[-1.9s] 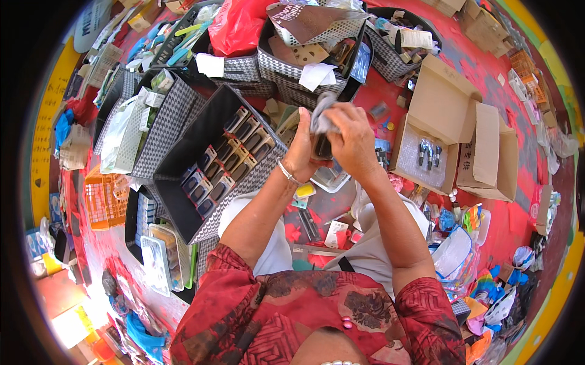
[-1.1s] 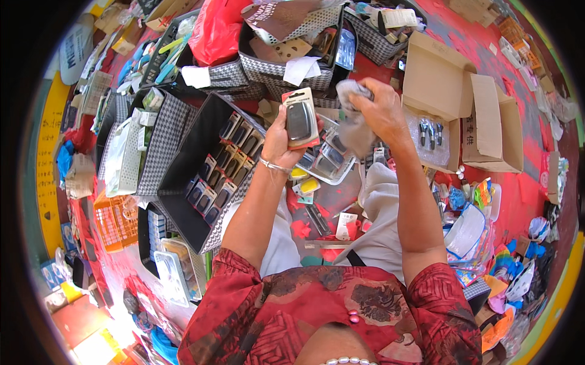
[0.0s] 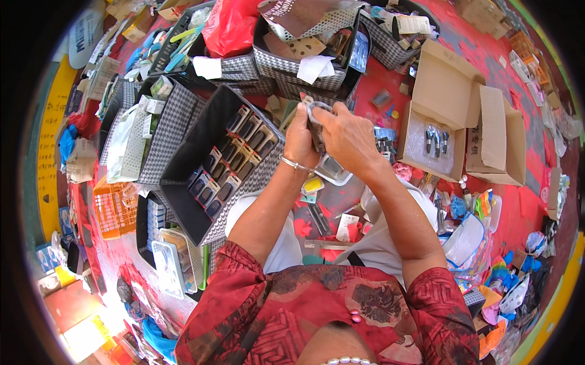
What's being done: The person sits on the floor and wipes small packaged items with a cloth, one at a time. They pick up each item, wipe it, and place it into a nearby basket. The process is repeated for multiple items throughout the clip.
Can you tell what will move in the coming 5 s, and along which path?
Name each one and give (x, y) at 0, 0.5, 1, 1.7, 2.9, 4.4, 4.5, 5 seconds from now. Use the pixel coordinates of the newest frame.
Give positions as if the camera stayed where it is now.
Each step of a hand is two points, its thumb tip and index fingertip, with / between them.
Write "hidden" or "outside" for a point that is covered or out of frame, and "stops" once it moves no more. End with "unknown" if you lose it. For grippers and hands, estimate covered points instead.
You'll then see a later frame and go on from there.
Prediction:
grey wiping cloth: (317, 119) (336, 130) (371, 111) (344, 103) (396, 98) (345, 146) (379, 140) (340, 102)
black item in cream blister pack: (310, 117) (310, 116) (310, 118) (333, 135) (321, 116) (299, 108) (306, 110) (328, 133)
left hand: (297, 104)/(318, 106) (287, 102)/(308, 100) (294, 102)/(316, 101) (316, 111)/(340, 113) (308, 100)/(337, 104) (289, 99)/(309, 88) (297, 101)/(316, 92) (319, 110)/(335, 106)
right hand: (323, 128)/(319, 120) (344, 129)/(338, 118) (370, 110)/(370, 104) (346, 107)/(349, 101) (414, 73)/(406, 69) (355, 129)/(352, 118) (388, 97)/(390, 85) (351, 101)/(347, 88)

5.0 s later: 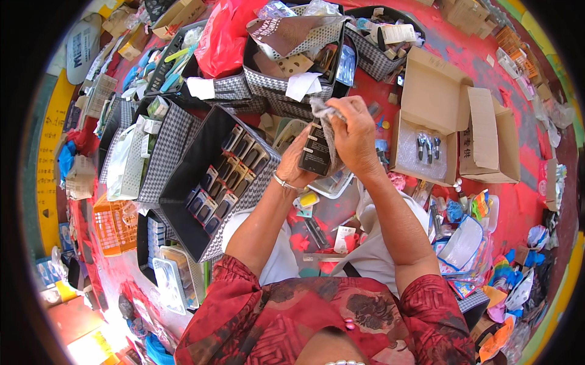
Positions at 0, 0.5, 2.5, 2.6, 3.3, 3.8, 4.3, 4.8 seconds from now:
grey wiping cloth: (325, 119) (323, 153) (366, 142) (366, 141) (331, 121) (366, 113) (336, 105) (335, 127)
black item in cream blister pack: (316, 149) (296, 129) (321, 133) (323, 135) (327, 154) (323, 130) (324, 129) (300, 119)
left hand: (307, 127)/(322, 122) (289, 121)/(306, 114) (319, 138)/(321, 132) (323, 142)/(324, 135) (329, 152)/(330, 145) (313, 135)/(322, 132) (309, 142)/(320, 127) (287, 133)/(296, 115)
right hand: (336, 117)/(332, 104) (335, 156)/(328, 152) (384, 98)/(376, 101) (391, 93)/(382, 94) (333, 114)/(336, 101) (391, 98)/(382, 93) (366, 95)/(334, 97) (354, 105)/(350, 96)

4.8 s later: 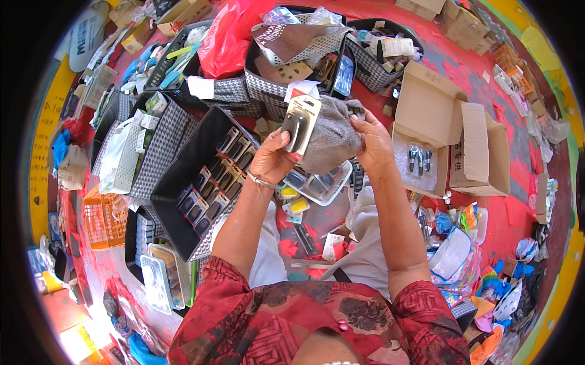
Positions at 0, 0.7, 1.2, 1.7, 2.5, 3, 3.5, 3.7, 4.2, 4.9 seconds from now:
grey wiping cloth: (331, 134) (345, 140) (319, 153) (358, 120) (310, 174) (326, 157) (329, 164) (345, 169) (333, 162) (350, 159)
black item in cream blister pack: (298, 124) (324, 135) (304, 122) (313, 129) (299, 126) (308, 124) (317, 120) (332, 118) (237, 120) (213, 165)
left hand: (285, 137)/(294, 120) (306, 148)/(320, 136) (283, 124)/(301, 119) (309, 134)/(314, 129) (285, 124)/(299, 124) (296, 134)/(307, 132) (311, 128)/(316, 123) (324, 131)/(327, 127) (227, 127)/(233, 120) (205, 166)/(204, 164)
right hand: (350, 115)/(347, 105) (346, 121)/(358, 82) (333, 148)/(329, 123) (367, 109)/(370, 96) (298, 167)/(294, 158) (329, 131)/(330, 123) (330, 127)/(331, 121) (344, 127)/(342, 123) (344, 120)/(340, 118) (351, 128)/(347, 124)

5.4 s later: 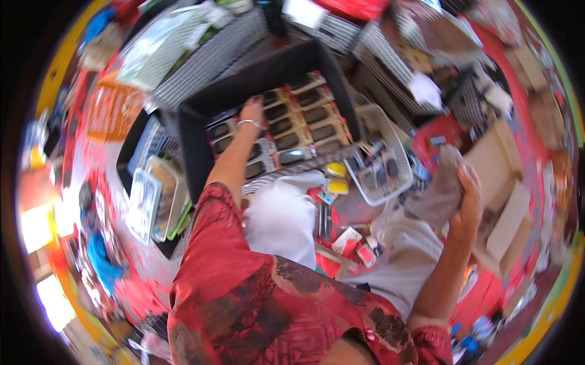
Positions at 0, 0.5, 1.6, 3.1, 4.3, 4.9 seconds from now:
grey wiping cloth: (439, 190) (467, 184) (490, 199) (452, 199) (434, 157) (468, 173)
dark item in white and red blister pack: hidden hidden hidden (448, 167) (413, 158) (420, 142)
left hand: (259, 114)/(262, 96) (345, 105)/(353, 92) (382, 172)/(379, 159) (436, 149)/(428, 145) (413, 132)/(430, 147) (411, 119)/(433, 132)
right hand: (460, 168)/(455, 157) (500, 172)/(493, 167) (513, 190)/(518, 188) (457, 165)/(452, 171) (435, 162)/(437, 157) (470, 172)/(475, 166)

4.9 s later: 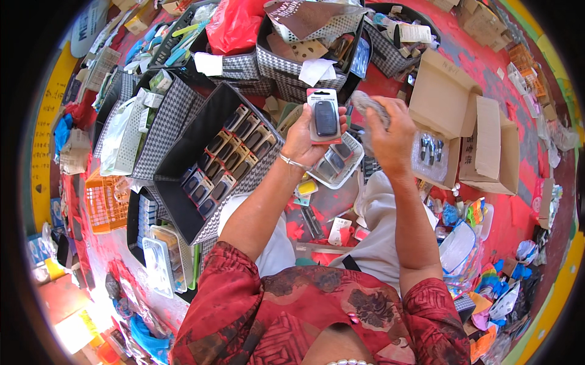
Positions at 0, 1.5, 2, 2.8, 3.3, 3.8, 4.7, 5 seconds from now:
grey wiping cloth: (370, 114) (387, 101) (369, 134) (385, 111) (382, 117) (345, 114) (336, 148) (348, 97)
dark item in white and red blister pack: (324, 116) (346, 134) (344, 144) (336, 112) (339, 124) (344, 134) (323, 123) (334, 129)
left hand: (304, 103)/(332, 101) (352, 149)/(357, 128) (346, 157)/(345, 137) (337, 123)/(338, 112) (344, 129)/(339, 124) (346, 143)/(342, 133) (306, 105)/(337, 110) (317, 109)/(341, 110)
right hand: (371, 112)/(374, 104) (391, 101)/(394, 91) (362, 129)/(361, 111) (378, 102)/(385, 93) (377, 107)/(380, 99) (364, 118)/(353, 113) (334, 144)/(332, 133) (349, 104)/(356, 92)

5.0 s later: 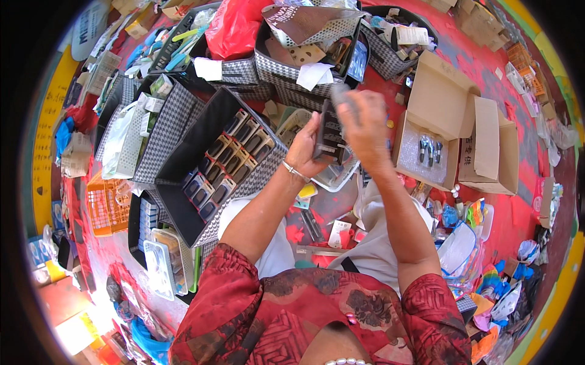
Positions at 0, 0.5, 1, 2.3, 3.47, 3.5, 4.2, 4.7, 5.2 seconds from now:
grey wiping cloth: (344, 100) (327, 162) (340, 108) (350, 151) (333, 160) (338, 158) (357, 141) (363, 158) (344, 117)
dark item in white and red blister pack: (331, 132) (310, 119) (324, 134) (311, 123) (307, 121) (307, 121) (319, 126) (333, 130) (331, 136)
left hand: (314, 113)/(337, 113) (303, 109)/(325, 103) (316, 117)/(335, 120) (301, 113)/(320, 104) (295, 110)/(293, 97) (295, 110)/(292, 96) (303, 109)/(313, 99) (319, 118)/(328, 111) (340, 142)/(344, 131)
right hand: (345, 108)/(351, 96) (323, 155)/(316, 142) (349, 106)/(346, 94) (351, 138)/(346, 124) (332, 133)/(332, 125) (339, 130)/(338, 122) (353, 141)/(346, 118) (355, 121)/(351, 126) (345, 114)/(349, 107)

